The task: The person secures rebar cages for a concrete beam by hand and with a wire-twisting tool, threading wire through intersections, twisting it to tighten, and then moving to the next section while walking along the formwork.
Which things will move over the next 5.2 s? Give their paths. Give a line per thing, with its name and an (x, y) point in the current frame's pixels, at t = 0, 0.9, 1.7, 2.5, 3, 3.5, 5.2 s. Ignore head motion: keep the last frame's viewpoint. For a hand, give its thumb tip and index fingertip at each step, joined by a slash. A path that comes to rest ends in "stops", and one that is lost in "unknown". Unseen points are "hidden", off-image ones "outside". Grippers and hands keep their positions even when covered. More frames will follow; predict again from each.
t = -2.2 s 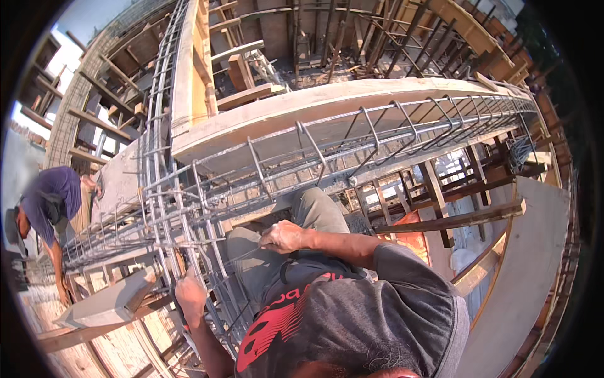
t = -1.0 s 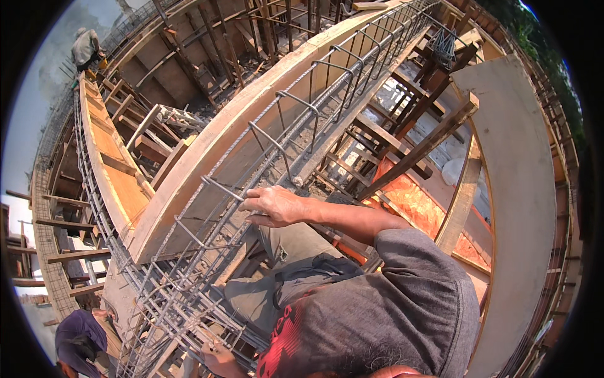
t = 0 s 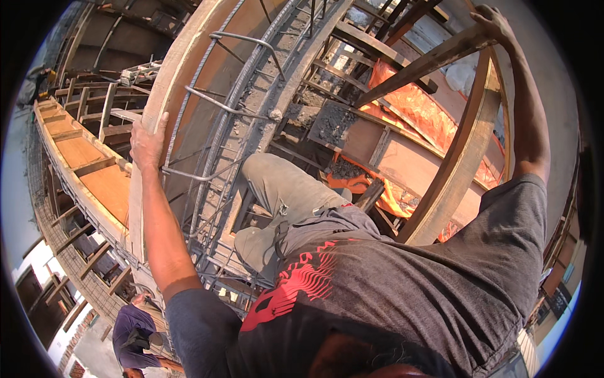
left hand: (167, 116)/(143, 124) (175, 144)/(144, 139) outside outside outside outside unknown
right hand: (473, 16)/(477, 8) (478, 42)/(479, 39) (477, 65)/(474, 48) (465, 40)/(463, 48) outside unknown

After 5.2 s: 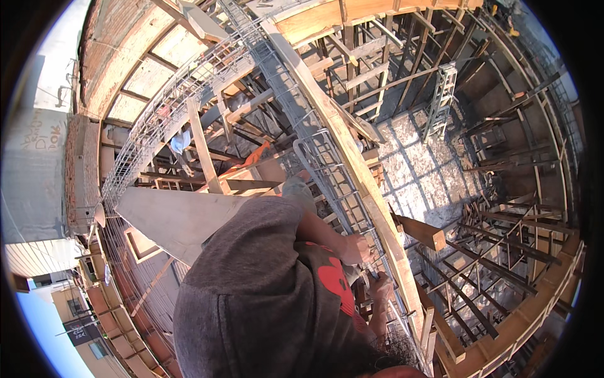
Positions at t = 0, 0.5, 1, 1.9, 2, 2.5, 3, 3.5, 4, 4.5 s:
long steel rebar with hooked end: (347, 227) (324, 161) (336, 162) (338, 166) (338, 167) (343, 214) (350, 220) (361, 227) (331, 171) (335, 183)
left hand: (357, 267)/(366, 255) (306, 140)/(313, 130) (315, 130)/(315, 117) (331, 174)/(334, 160) (336, 173)/(337, 162) (334, 214)/(332, 208) (342, 212)/(342, 206) (349, 223)/(351, 220) (321, 167)/(326, 155) (328, 192)/(339, 179)
right hand: (367, 275)/(375, 278) (393, 299)/(398, 303) (396, 291)/(402, 299) (391, 309)/(396, 314) (393, 308)/(397, 311) (385, 287)/(388, 289) (387, 340)/(393, 340) outside (374, 292)/(378, 303) (356, 237)/(362, 244)

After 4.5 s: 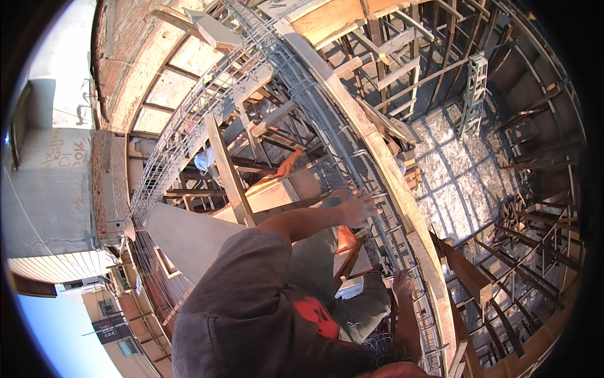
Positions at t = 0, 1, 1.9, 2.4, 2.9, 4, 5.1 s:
long steel rebar with hooked end: (374, 215) (363, 195) (349, 198) (349, 197) (352, 199) (367, 220) (363, 218)
left hand: (366, 226)/(378, 209) (374, 210)/(372, 199) (355, 216)/(349, 206) (353, 218)/(344, 206) (353, 211)/(346, 199) (358, 212)/(352, 197) (349, 199)/(350, 187)
right hand: (394, 271)/(400, 277) (383, 226)/(388, 232) (363, 238)/(368, 241) (357, 234)/(361, 240) (359, 230)/(365, 230) (395, 295)/(402, 303) (389, 283)/(394, 291)

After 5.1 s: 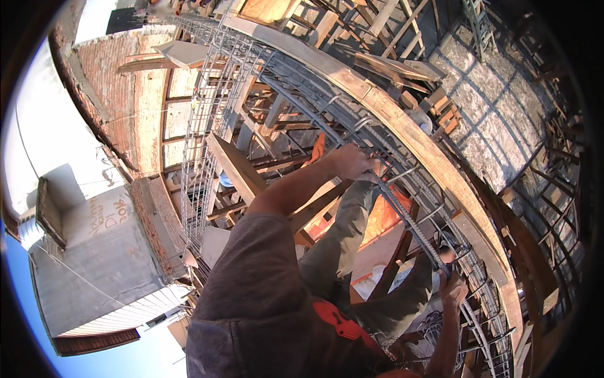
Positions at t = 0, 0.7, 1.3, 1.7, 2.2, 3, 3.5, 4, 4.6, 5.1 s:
long steel rebar with hooked end: (394, 201) (370, 159) (369, 164) (368, 163) (364, 173) (371, 167) (372, 163) (373, 163) (372, 160) (373, 166)
left hand: (372, 181)/(370, 165) (351, 150)/(368, 152) (342, 143)/(368, 149) (339, 144)/(363, 149) (340, 154)/(354, 160) (344, 154)/(352, 163) (342, 149)/(353, 160) (342, 147)/(353, 157) (349, 151)/(357, 159) (349, 156)/(362, 153)
right hand: (442, 270)/(450, 278) (449, 267)/(456, 276) (448, 281)/(457, 292) (446, 287)/(455, 296) (445, 290)/(450, 301) (454, 281)/(458, 294) (456, 274)/(459, 289) (455, 272)/(458, 288) (458, 270)/(461, 277) (438, 285)/(444, 295)

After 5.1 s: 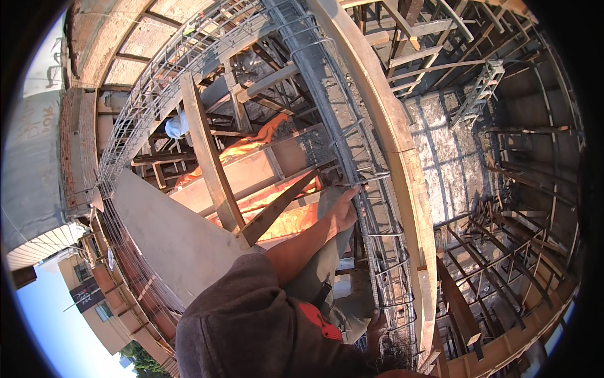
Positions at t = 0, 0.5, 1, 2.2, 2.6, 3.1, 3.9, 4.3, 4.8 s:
long steel rebar with hooked end: (363, 198) (375, 199) (373, 172) (355, 124) (358, 130) (361, 127) (352, 125) (368, 137) (367, 134)
rectangular steel stirrup: (310, 44) (310, 44) (310, 44) (310, 44) (310, 44) (310, 44) (310, 44) (281, 44) (285, 45)
rectangular steel stirrup: (300, 30) (300, 30) (300, 30) (300, 30) (272, 22) (278, 29) (269, 36) stops
left hand: (359, 187)/(369, 189) (367, 184)/(365, 193) (373, 192)/(370, 197) (381, 200)/(375, 211) (378, 199)/(378, 207) (384, 193)/(380, 209) (395, 199)/(380, 208) (400, 201)/(384, 208) (379, 195)/(368, 198)
right hand: (376, 309)/(376, 317) (412, 299)/(413, 309) (396, 307)/(411, 303) (305, 60)/(314, 29) (304, 55)/(303, 28) (311, 32)/(308, 18) (316, 68)/(339, 64) (321, 54)/(350, 33) (314, 58)/(341, 32)

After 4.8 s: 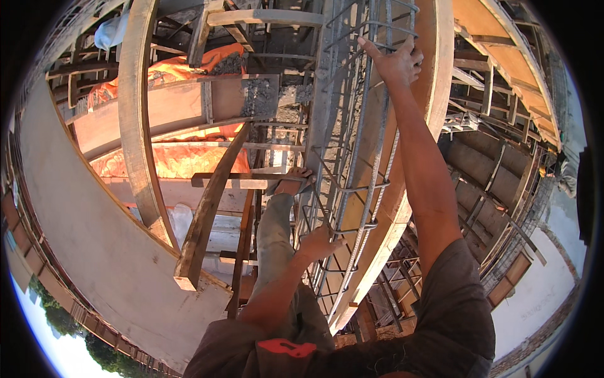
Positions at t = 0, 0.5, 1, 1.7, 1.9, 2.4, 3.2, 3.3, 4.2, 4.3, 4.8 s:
long steel rebar with hooked end: (353, 156) (349, 206) (349, 206) (349, 206) (349, 206) (349, 206) (342, 202) (336, 202) (334, 228) (334, 231) (339, 224)
rectangular steel stirrup: (389, 26) (381, 46) (395, 19) (410, 5) (413, 2) outside stops
rectangular steel stirrup: (389, 4) (388, 30) hidden hidden hidden outside stops
left hand: (343, 237)/(327, 232) (339, 50)/(351, 63) outside (312, 234)/(309, 234) (316, 233)/(312, 233) (315, 235)/(313, 232) (315, 256)/(320, 237) (314, 237)/(320, 238) (318, 247)/(319, 250) (323, 249)/(324, 252) (312, 236)/(312, 239)
right hand: (365, 43)/(417, 40) (413, 47)/(400, 57) outside/(391, 3) (352, 261)/(365, 251) (330, 297)/(345, 291) (324, 298)/(333, 301) (312, 300)/(309, 307) (313, 295)/(311, 303) (303, 303)/(300, 314) (304, 304)/(300, 313) (323, 312)/(326, 300)

